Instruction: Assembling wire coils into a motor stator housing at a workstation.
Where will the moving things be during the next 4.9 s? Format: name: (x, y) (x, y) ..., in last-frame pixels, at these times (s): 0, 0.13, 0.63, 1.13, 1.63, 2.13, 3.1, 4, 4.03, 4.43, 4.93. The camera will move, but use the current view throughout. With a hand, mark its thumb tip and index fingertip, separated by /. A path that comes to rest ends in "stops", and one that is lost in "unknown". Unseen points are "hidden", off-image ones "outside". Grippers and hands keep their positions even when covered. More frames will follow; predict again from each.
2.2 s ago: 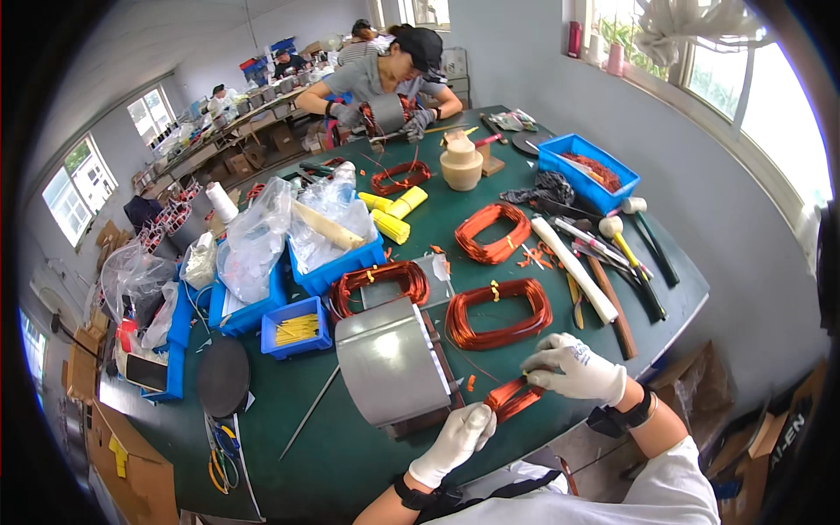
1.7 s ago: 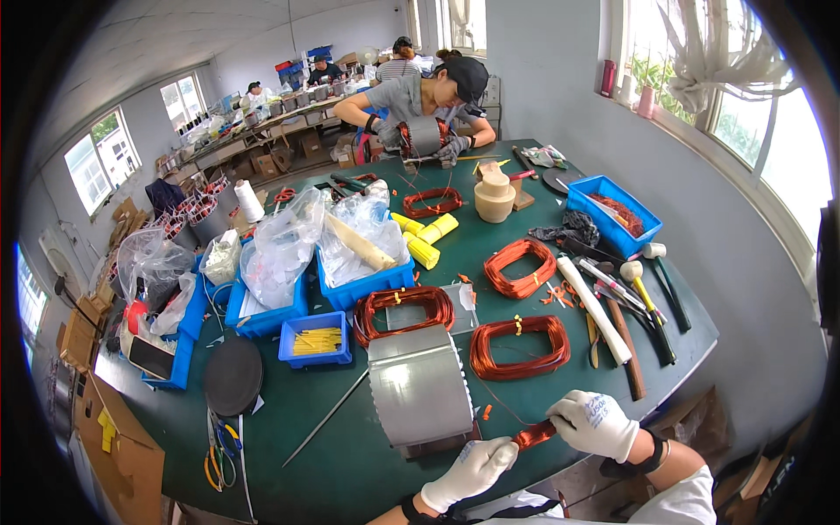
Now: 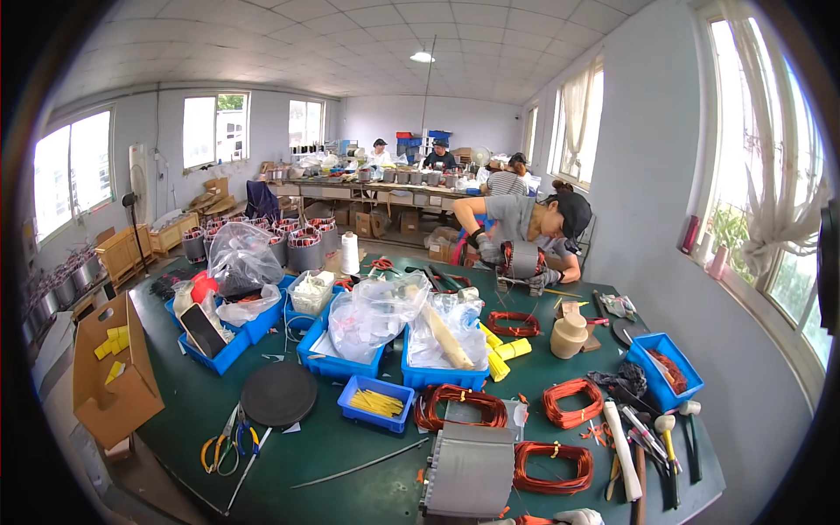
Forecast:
small copper wire coil: (532, 520) (529, 518) (530, 518) (539, 524) outside outside outside outside outside outside outside
left hand: (511, 520)/outside (508, 516)/outside (508, 518)/outside outside outside outside outside outside outside outside outside
right hand: outside/(559, 521) outside/(557, 518) outside/(549, 512) (568, 522)/(566, 516) (571, 518)/(572, 520) (608, 504)/(604, 503) outside outside/(510, 511) outside/(510, 510) (515, 522)/(514, 506) (526, 523)/(525, 509)

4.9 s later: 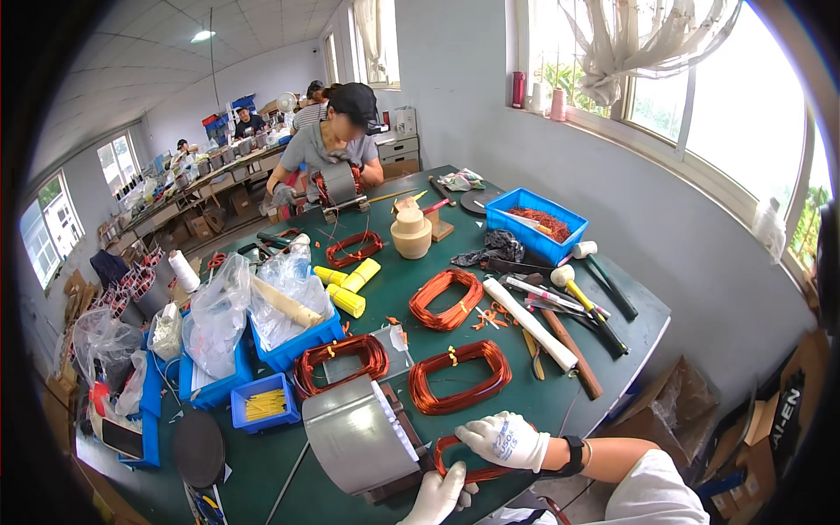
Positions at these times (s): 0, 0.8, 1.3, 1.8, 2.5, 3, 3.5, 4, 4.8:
small copper wire coil: (479, 454) (496, 445) (491, 440) (498, 440) (495, 449) (501, 448) (489, 453) (465, 399) (465, 398)
left hand: (461, 466)/(470, 481) (471, 464)/(478, 491) (469, 460)/(476, 484) (468, 461)/(471, 472) (467, 462)/(451, 438) (459, 468)/(460, 450) (457, 484)/(444, 461) (289, 469)/(300, 459) (298, 465)/(312, 456)
right hand: (474, 444)/(462, 431) (489, 483)/(483, 470) (491, 469)/(480, 464) (492, 471)/(486, 462) (488, 484)/(482, 476) (500, 489)/(473, 455) (488, 478)/(473, 441) (468, 421)/(474, 384) (470, 421)/(469, 384)

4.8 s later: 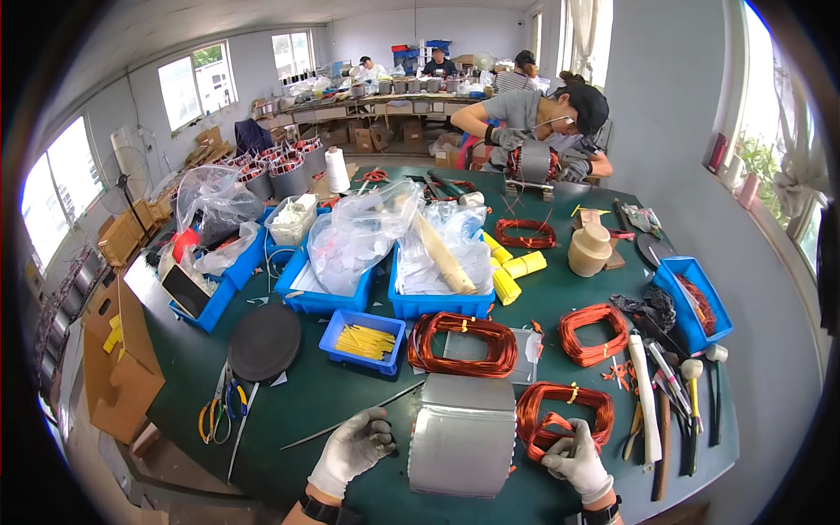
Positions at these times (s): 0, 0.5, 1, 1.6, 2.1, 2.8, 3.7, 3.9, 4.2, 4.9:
left hand: (361, 415)/(381, 413) (360, 416)/(379, 414) (360, 416)/(379, 415) (359, 417)/(378, 415) (350, 418)/(370, 415) (363, 411)/(382, 410) (335, 408)/(350, 405) (336, 406)/(350, 403) (337, 402)/(353, 398) (351, 399)/(367, 398)
right hand: (545, 461)/(564, 426) (543, 462)/(561, 426) (543, 462)/(562, 426) (544, 462)/(563, 426) (541, 459)/(561, 424) (543, 452)/(566, 416) (544, 444)/(567, 409) stops

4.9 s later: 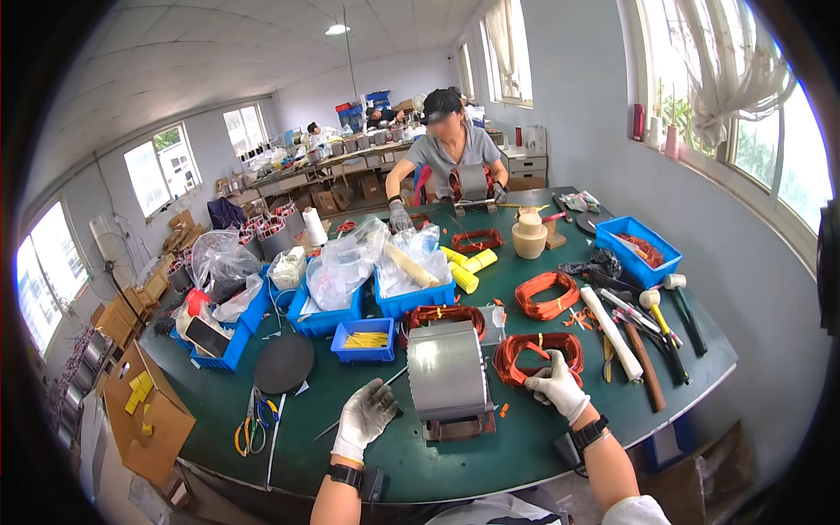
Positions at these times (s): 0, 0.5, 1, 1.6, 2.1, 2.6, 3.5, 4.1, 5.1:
left hand: (365, 386)/(377, 383) (365, 386)/(377, 383) (363, 390)/(377, 385) (367, 397)/(378, 393) (364, 397)/(379, 392) (365, 397)/(380, 392) (370, 394)/(381, 390) (371, 395)/(385, 390) (423, 416)/(424, 395)

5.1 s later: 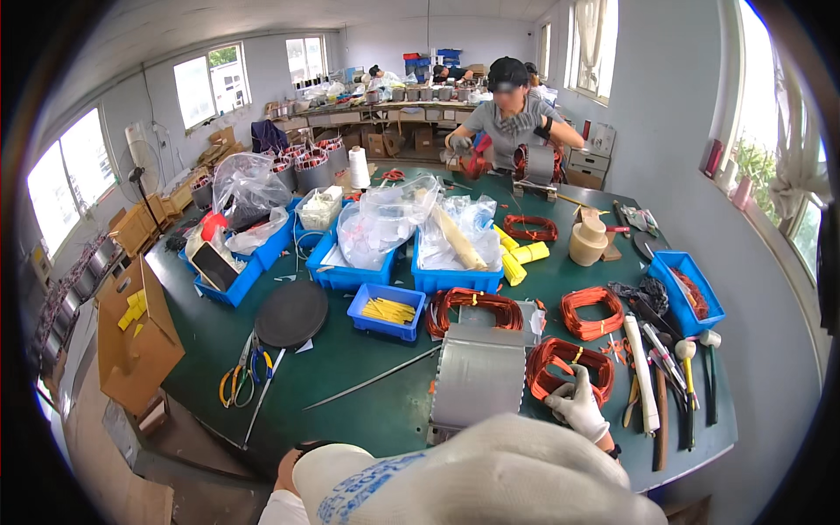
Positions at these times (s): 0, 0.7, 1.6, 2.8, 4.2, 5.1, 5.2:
small copper wire coil: (556, 381) (562, 382) (563, 391) (558, 392) (551, 421) (556, 401) (556, 400)
left hand: (464, 498)/(476, 482) (450, 462)/(438, 447) (440, 425)/(428, 379) (410, 426)/(410, 373) (454, 424)/(442, 402) (497, 476)/(514, 456) (500, 470)/(506, 455)
right hand: (548, 402)/(567, 369) (553, 401)/(571, 369) (546, 401)/(562, 373) (543, 400)/(559, 372) (545, 444)/(542, 407) (544, 415)/(559, 379) (547, 419)/(560, 384)

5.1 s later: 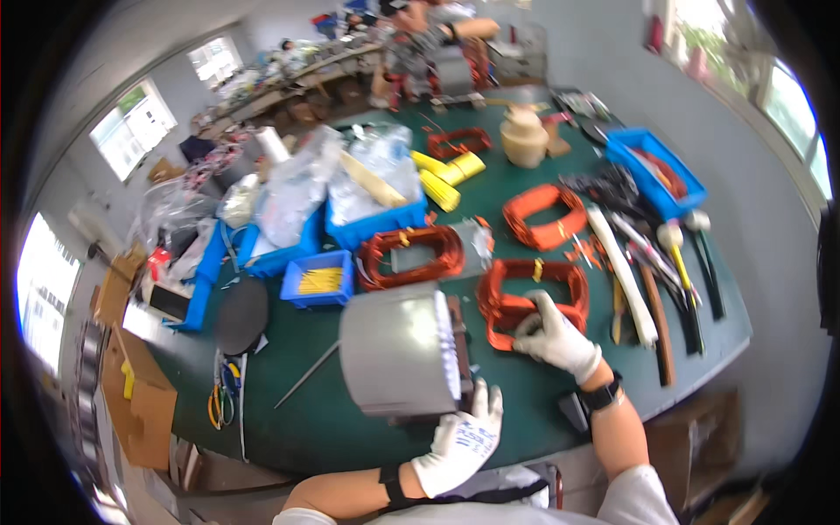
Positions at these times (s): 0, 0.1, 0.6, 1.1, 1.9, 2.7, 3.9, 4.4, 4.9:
small copper wire coil: (522, 325) (522, 324) (525, 317) (524, 312) (514, 338) (514, 326) (508, 334) stops
left hand: (478, 426)/(489, 400) (483, 416)/(484, 399) (349, 426)/(348, 417) (221, 389)/(222, 378) (381, 389)/(378, 358) (376, 376)/(377, 351) (383, 391)/(339, 404) (348, 413)/(329, 381) (351, 403)/(369, 359)
right hand: (512, 345)/(519, 299) (517, 348)/(523, 305) (526, 341)/(533, 296) (528, 339)/(533, 295) (501, 363)/(509, 318) (499, 351)/(507, 307) (496, 356)/(499, 315) (494, 362)/(500, 320) (499, 360)/(510, 315)

